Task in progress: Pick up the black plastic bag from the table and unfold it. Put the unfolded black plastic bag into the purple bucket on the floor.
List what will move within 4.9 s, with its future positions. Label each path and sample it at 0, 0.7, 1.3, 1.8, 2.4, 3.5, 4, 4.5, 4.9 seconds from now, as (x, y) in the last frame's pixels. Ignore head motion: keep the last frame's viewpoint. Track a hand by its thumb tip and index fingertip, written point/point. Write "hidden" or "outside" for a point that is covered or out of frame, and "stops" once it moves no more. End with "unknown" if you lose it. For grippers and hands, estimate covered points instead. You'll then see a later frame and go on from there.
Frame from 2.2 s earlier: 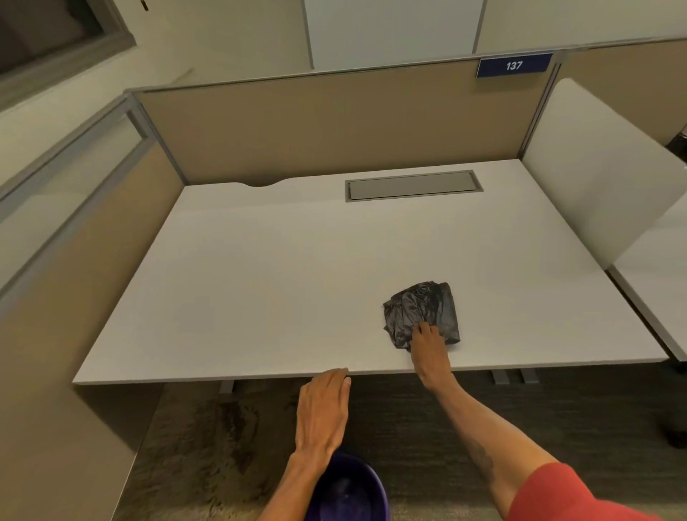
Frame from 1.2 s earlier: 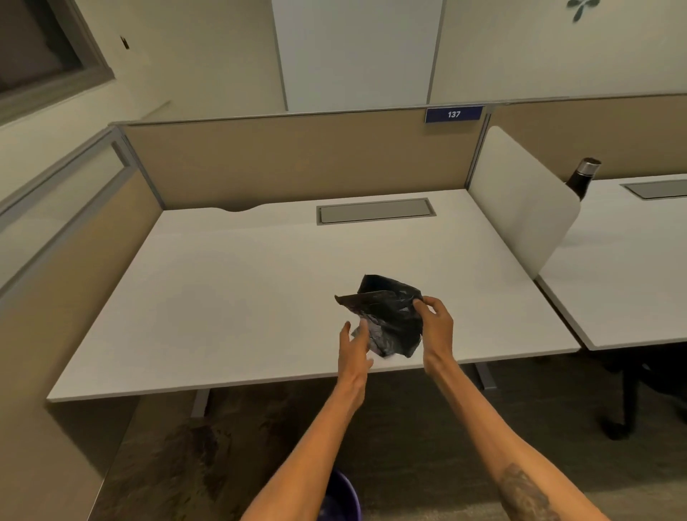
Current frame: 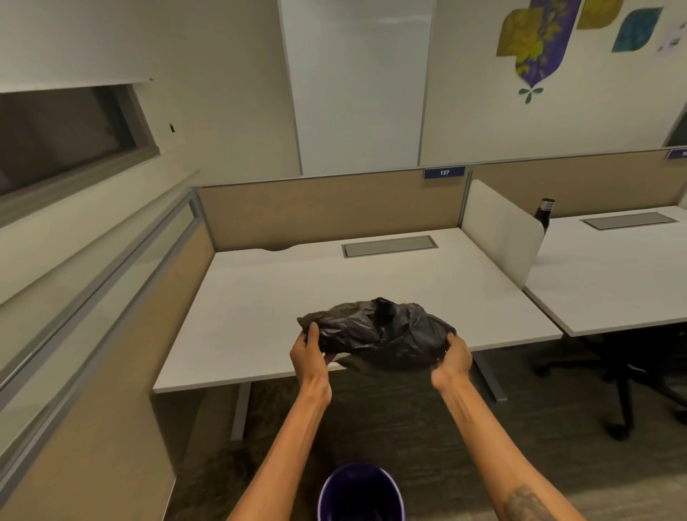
black plastic bag: (378, 335) (367, 430) (387, 479) (392, 475) (384, 434) (393, 454) (368, 475) (366, 473) (365, 514)
left hand: (311, 326)/(319, 324) (350, 329)/(350, 338) (385, 399)/(379, 405) (339, 406)/(342, 402) (325, 420)/(323, 398) (334, 470)/(349, 446) (316, 469)/(305, 456) outside/(303, 491) outside/(310, 475)
right hand: (444, 337)/(440, 331) (435, 367)/(424, 368) (371, 460)/(369, 430) (379, 418)/(380, 423) (402, 372)/(397, 364) (446, 429)/(444, 422) (419, 470)/(414, 453) (432, 483)/(430, 475) (409, 485)/(412, 482)

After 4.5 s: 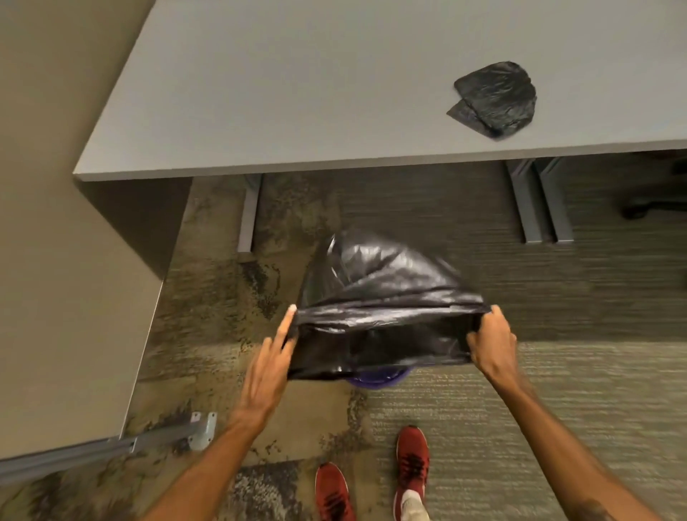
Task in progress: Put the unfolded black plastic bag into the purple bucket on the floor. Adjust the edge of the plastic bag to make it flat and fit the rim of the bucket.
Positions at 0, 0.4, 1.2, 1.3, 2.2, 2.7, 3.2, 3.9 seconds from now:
black plastic bag: (384, 312) (376, 356) (375, 341) (375, 341) (366, 342) (368, 353) (371, 349) (373, 344)
left hand: (280, 362)/(294, 322) (311, 354)/(304, 304) (353, 344)/(327, 304) (363, 342)/(336, 303) (326, 354)/(327, 346) (329, 391)/(313, 354) (326, 362)/(314, 352) (329, 315)/(323, 310)
right hand: (480, 334)/(478, 323) (443, 330)/(447, 326) (394, 312)/(400, 306) (381, 315)/(385, 307) (404, 333)/(401, 321) (415, 374)/(416, 342) (422, 346)/(425, 332) (407, 314)/(414, 306)

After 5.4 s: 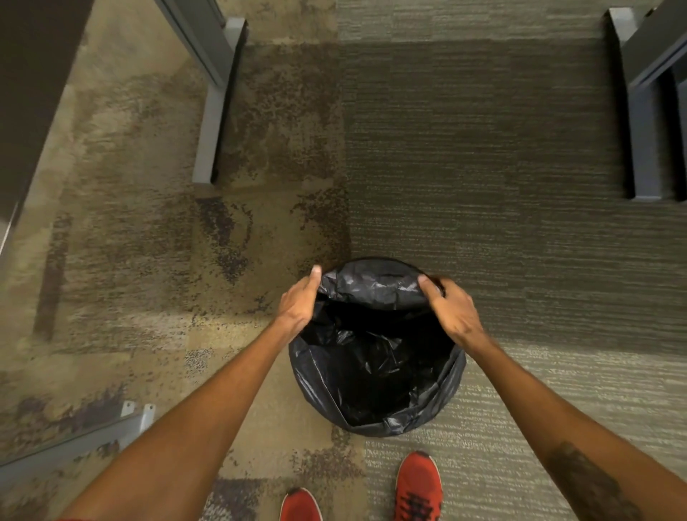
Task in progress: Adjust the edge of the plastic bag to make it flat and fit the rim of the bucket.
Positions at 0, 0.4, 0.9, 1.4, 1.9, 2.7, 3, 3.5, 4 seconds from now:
black plastic bag: (377, 346) (376, 349) (375, 352) (372, 354) (375, 348) (377, 352) (344, 351) (201, 297) (182, 289)
purple bucket: (377, 346) (377, 346) (377, 346) (377, 346) (377, 346) (375, 354) (340, 353) (194, 299) (175, 292)
left hand: (319, 268)/(316, 276) (293, 341)/(295, 338) (275, 360)/(298, 365) (284, 377)/(277, 378) (376, 424)/(367, 403) (308, 379)/(298, 355) (273, 383)/(262, 358) (139, 335)/(138, 321) (126, 325)/(128, 311)
right hand: (423, 275)/(423, 280) (448, 338)/(455, 325) (452, 363)/(458, 356) (443, 381)/(472, 362) (374, 305)/(375, 284) (443, 384)/(443, 367) (414, 374)/(413, 361) (263, 304)/(263, 295) (238, 292)/(239, 286)

